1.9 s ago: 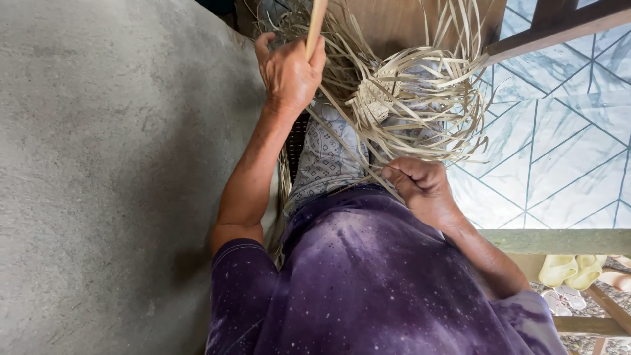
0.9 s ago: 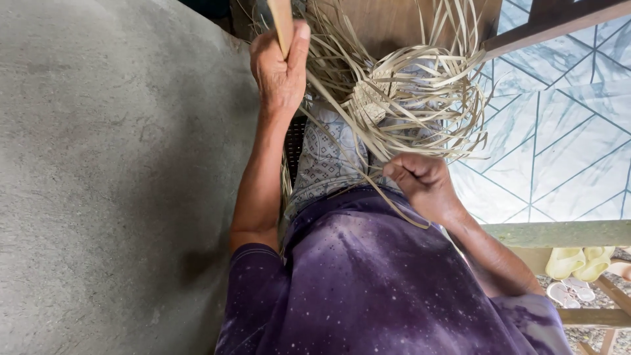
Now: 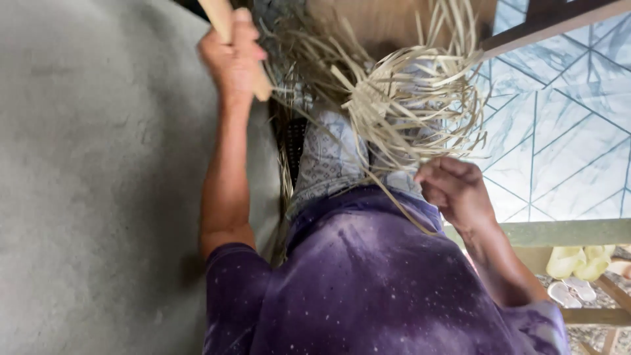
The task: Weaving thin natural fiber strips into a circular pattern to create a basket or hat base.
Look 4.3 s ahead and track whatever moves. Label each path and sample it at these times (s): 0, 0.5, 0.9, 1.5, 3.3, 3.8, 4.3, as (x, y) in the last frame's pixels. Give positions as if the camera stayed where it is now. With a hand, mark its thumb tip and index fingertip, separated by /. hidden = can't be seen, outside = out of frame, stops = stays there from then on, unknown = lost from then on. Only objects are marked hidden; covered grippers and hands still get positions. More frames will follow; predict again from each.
flat wooden scraper stick: (231, 35) (369, 118) (253, 36) (257, 28) hidden outside outside
single long pale fiber strip: (380, 143) (384, 143) (376, 138) (341, 107) (465, 98) (488, 68) (459, 68)
left hand: (247, 32)/(255, 60) (380, 99)/(388, 108) (273, 18)/(284, 42) (280, 39)/(274, 53) outside outside (419, 34)/outside
right hand: (423, 176)/(418, 185) (397, 147)/(392, 156) (415, 174)/(409, 179) (395, 165)/(393, 173) (472, 149)/(468, 150) (482, 104)/(485, 99) (464, 115)/(467, 109)

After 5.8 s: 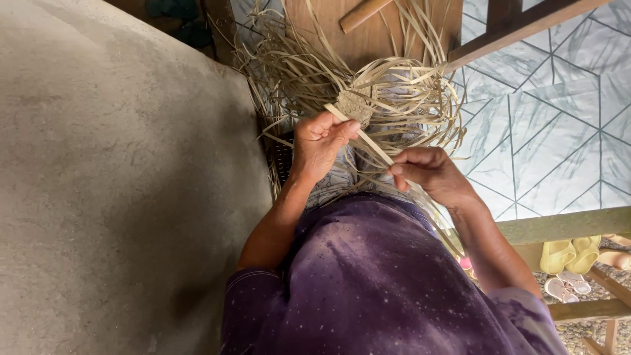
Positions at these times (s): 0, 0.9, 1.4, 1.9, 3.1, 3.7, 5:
single long pale fiber strip: (369, 141) (391, 170) (388, 188) (388, 186) (389, 179) (388, 179) (391, 175)
left hand: (360, 125)/(358, 127) (385, 172)/(388, 169) (388, 192)/(388, 187) (387, 191)/(387, 186) (384, 184)/(388, 177) (385, 183)/(389, 178) (389, 181)/(391, 174)
right hand: (392, 170)/(390, 174) (395, 172)/(392, 172) (388, 189)/(389, 189) (387, 187)/(387, 186) (390, 182)/(393, 183) (390, 183)/(392, 181) (391, 176)/(389, 173)

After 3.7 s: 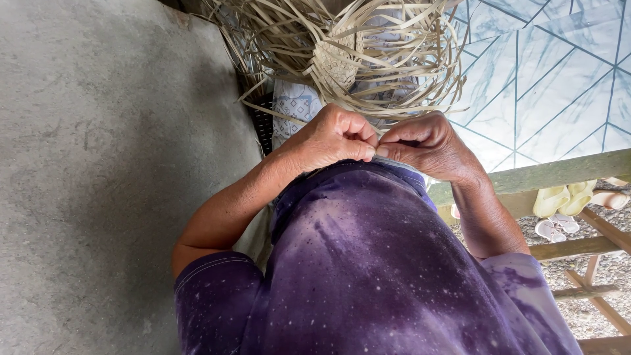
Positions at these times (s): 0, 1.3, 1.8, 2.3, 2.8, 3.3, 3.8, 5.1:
single long pale fiber strip: (376, 151) (379, 146) (382, 146) (377, 140) (387, 132) (376, 134) (379, 128) (373, 155)
left hand: (373, 156)/(376, 150) (377, 153)/(379, 146) (379, 153)/(382, 146) (376, 144)/(378, 143) (384, 142)/(390, 113) (373, 129)/(376, 93) (381, 135)/(388, 122) (370, 154)/(365, 158)
right hand: (379, 155)/(380, 152) (379, 147)/(377, 144) (382, 147)/(379, 143) (377, 142)/(377, 141) (391, 133)/(385, 149) (381, 146)/(376, 102) (375, 138)/(382, 122) (374, 162)/(376, 153)

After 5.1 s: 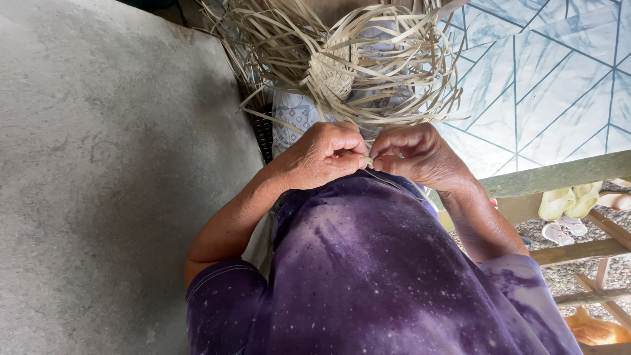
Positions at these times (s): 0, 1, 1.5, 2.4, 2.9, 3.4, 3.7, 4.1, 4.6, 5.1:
single long pale fiber strip: (369, 161) (337, 120) (401, 117) (397, 78) (283, 76) (297, 81) (275, 83) (295, 94) (268, 84) (266, 63)
left hand: (365, 160)/(360, 164) (339, 107)/(346, 98) (362, 125)/(374, 115) (309, 108)/(309, 110) (308, 90)/(310, 90) (327, 98)/(325, 119) (196, 52)/(211, 60) (334, 101)/(332, 101) (317, 90)/(321, 96) (329, 101)/(332, 111)
right hand: (370, 167)/(372, 159) (352, 146)/(345, 143) (394, 121)/(402, 117) (445, 62)/(451, 64) (348, 119)/(338, 119) (356, 122)/(356, 123) (368, 128)/(366, 130) (350, 126)/(349, 129) (345, 124)/(346, 128) (337, 123)/(335, 122)

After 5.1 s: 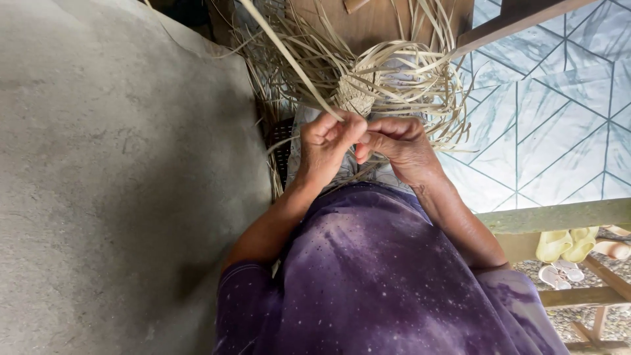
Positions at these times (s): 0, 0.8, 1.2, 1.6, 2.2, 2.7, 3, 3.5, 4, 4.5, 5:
single long pale fiber strip: (304, 79) (316, 103) (304, 105) (309, 108) (367, 141) (371, 109) (379, 52) (316, 79) (319, 84) (315, 74) (309, 76)
woven fiber base with loose strands: (357, 93) (357, 93) (357, 93) (357, 93) (357, 93) (357, 93) (357, 93) (351, 115) (351, 126) (364, 115) (381, 109)
left hand: (357, 117)/(358, 127) (296, 82)/(292, 83) (238, 64)/(243, 76) (251, 69)/(242, 100) (358, 138)/(353, 143) (272, 107)/(269, 111) (302, 78)/(306, 77) (342, 98)/(333, 107) (346, 115)/(336, 124) (340, 111)/(333, 118) (336, 111)/(335, 110)
right hand: (360, 138)/(358, 137) (370, 146)/(366, 148) (382, 151)/(378, 152) (386, 147)/(383, 149) (381, 146)/(375, 144) (512, 117)/(515, 110) (452, 107)/(447, 94) (352, 142)/(347, 139) (365, 119)/(365, 107) (475, 73)/(473, 93) outside

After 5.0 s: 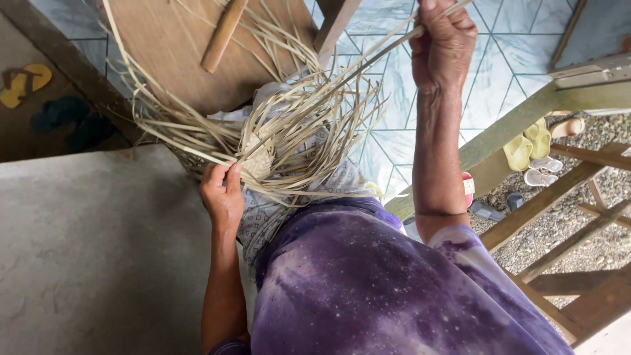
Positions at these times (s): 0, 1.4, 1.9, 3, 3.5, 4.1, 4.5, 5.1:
single long pale fiber strip: (192, 151) (204, 173) (200, 170) hidden hidden hidden hidden hidden
woven fiber base with loose strands: (256, 153) (251, 193) (250, 191) (252, 184) (247, 187) (253, 187) stops
left hand: (236, 166)/(235, 164) (240, 188)/(238, 195) (243, 186)/(243, 192) (242, 178)/(242, 178) stops
right hand: outside/(426, 16) (238, 181)/(235, 175) (231, 184)/(214, 183) (229, 173)/(231, 174) (232, 186)/(224, 185) (257, 195)/(255, 195) (248, 173)/(239, 175) (238, 171)/(233, 176)

